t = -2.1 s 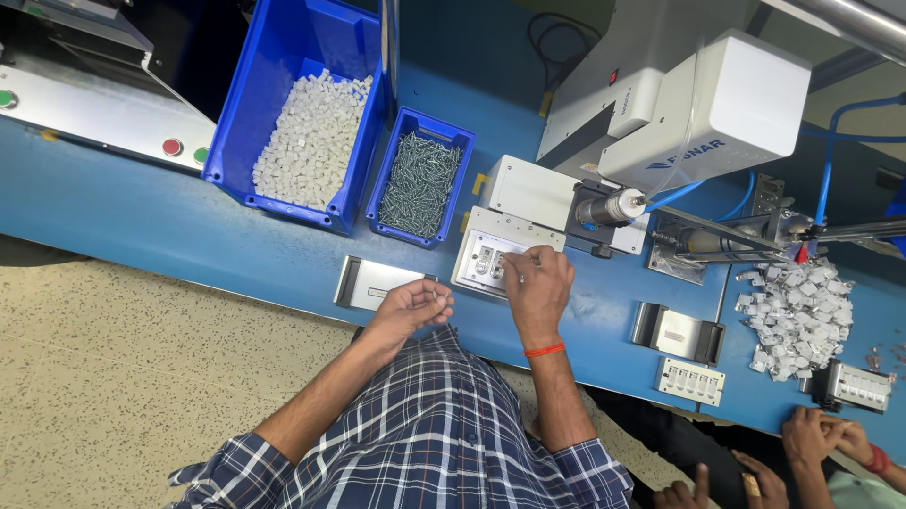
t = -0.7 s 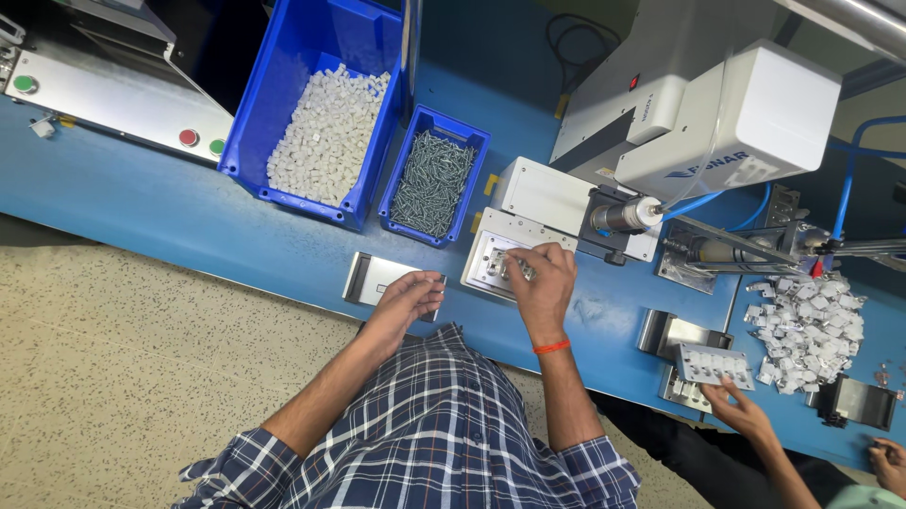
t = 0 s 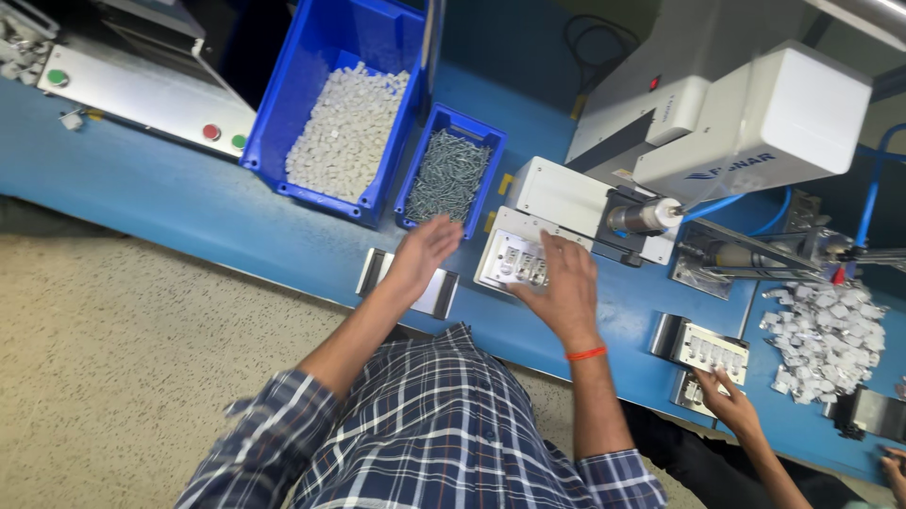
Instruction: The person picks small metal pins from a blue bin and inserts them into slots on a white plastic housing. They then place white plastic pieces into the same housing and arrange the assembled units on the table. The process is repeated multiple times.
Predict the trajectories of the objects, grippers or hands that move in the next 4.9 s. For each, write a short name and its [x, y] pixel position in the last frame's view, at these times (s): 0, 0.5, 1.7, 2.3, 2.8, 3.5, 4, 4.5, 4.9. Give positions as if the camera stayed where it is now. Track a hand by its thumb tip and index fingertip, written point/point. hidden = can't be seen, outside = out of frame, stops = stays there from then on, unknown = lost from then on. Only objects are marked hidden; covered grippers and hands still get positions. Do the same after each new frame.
white slotted housing plate: [522, 264] [514, 272] [398, 281] stops
handful of small white plastic pieces: hidden hidden hidden [332, 148] hidden hidden [359, 296] [345, 283] [345, 278]
left hand: [436, 219]/[449, 216] [381, 244]/[383, 229] [372, 173]/[362, 155] [329, 130]/[347, 126] [330, 177]/[328, 210] [402, 300]/[404, 332] [364, 281]/[376, 283] [350, 270]/[366, 272] [346, 261]/[361, 258]
right hand: [513, 287]/[539, 239] [506, 306]/[521, 254] [421, 309]/[429, 294] [428, 314]/[434, 301] [415, 310]/[418, 293] [427, 321]/[431, 306] [438, 295]/[438, 287] [432, 294]/[435, 289] [422, 278]/[435, 272]

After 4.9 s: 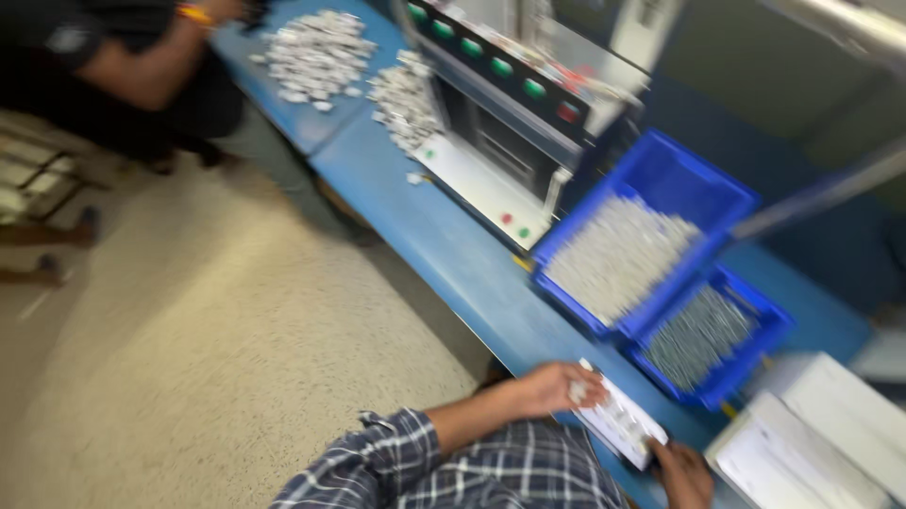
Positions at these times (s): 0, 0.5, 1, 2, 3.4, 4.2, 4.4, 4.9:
handful of small white plastic pieces: [578, 390] [599, 411] [610, 423] [589, 405] [579, 402] [606, 416] [611, 423] [589, 407]
left hand: [587, 376]/[600, 379] [612, 395]/[629, 407] [622, 413]/[640, 416] [604, 397]/[614, 402] [590, 395]/[601, 399] [613, 402]/[635, 408] [619, 409]/[641, 413] [602, 392]/[609, 401]
right hand: [651, 430]/[664, 428] [606, 401]/[616, 392] [616, 422]/[623, 408] [657, 436]/[665, 427] [646, 435]/[653, 431] [627, 429]/[635, 415] [626, 423]/[632, 413] [652, 433]/[652, 423]

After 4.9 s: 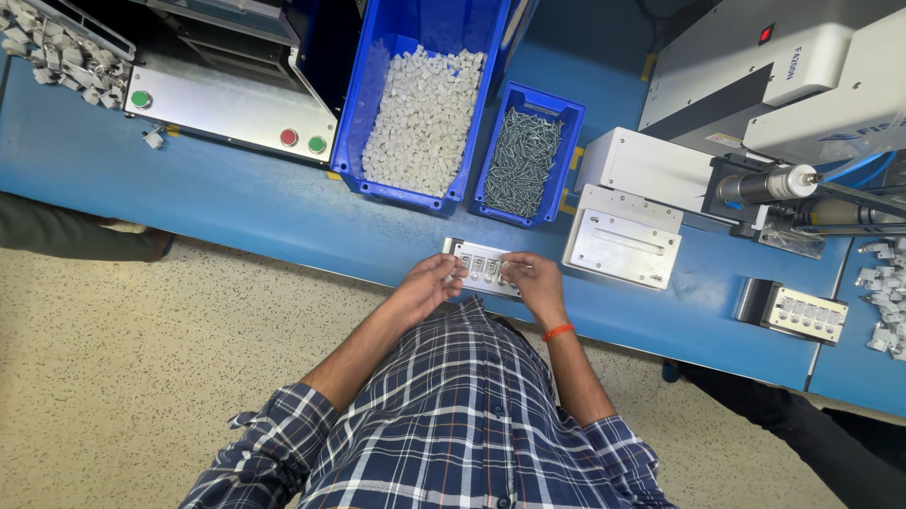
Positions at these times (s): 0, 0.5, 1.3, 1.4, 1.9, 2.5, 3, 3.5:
handful of small white plastic pieces: [449, 279] [437, 278] [453, 281] [457, 281] [450, 281] [444, 271] [450, 272] [461, 265]
right hand: [507, 267]/[504, 258] [495, 267]/[497, 261] [482, 266]/[484, 255] [475, 274]/[475, 261] [482, 268]/[483, 256] [482, 264]/[485, 258] [483, 267]/[485, 261] [484, 260]/[486, 253]

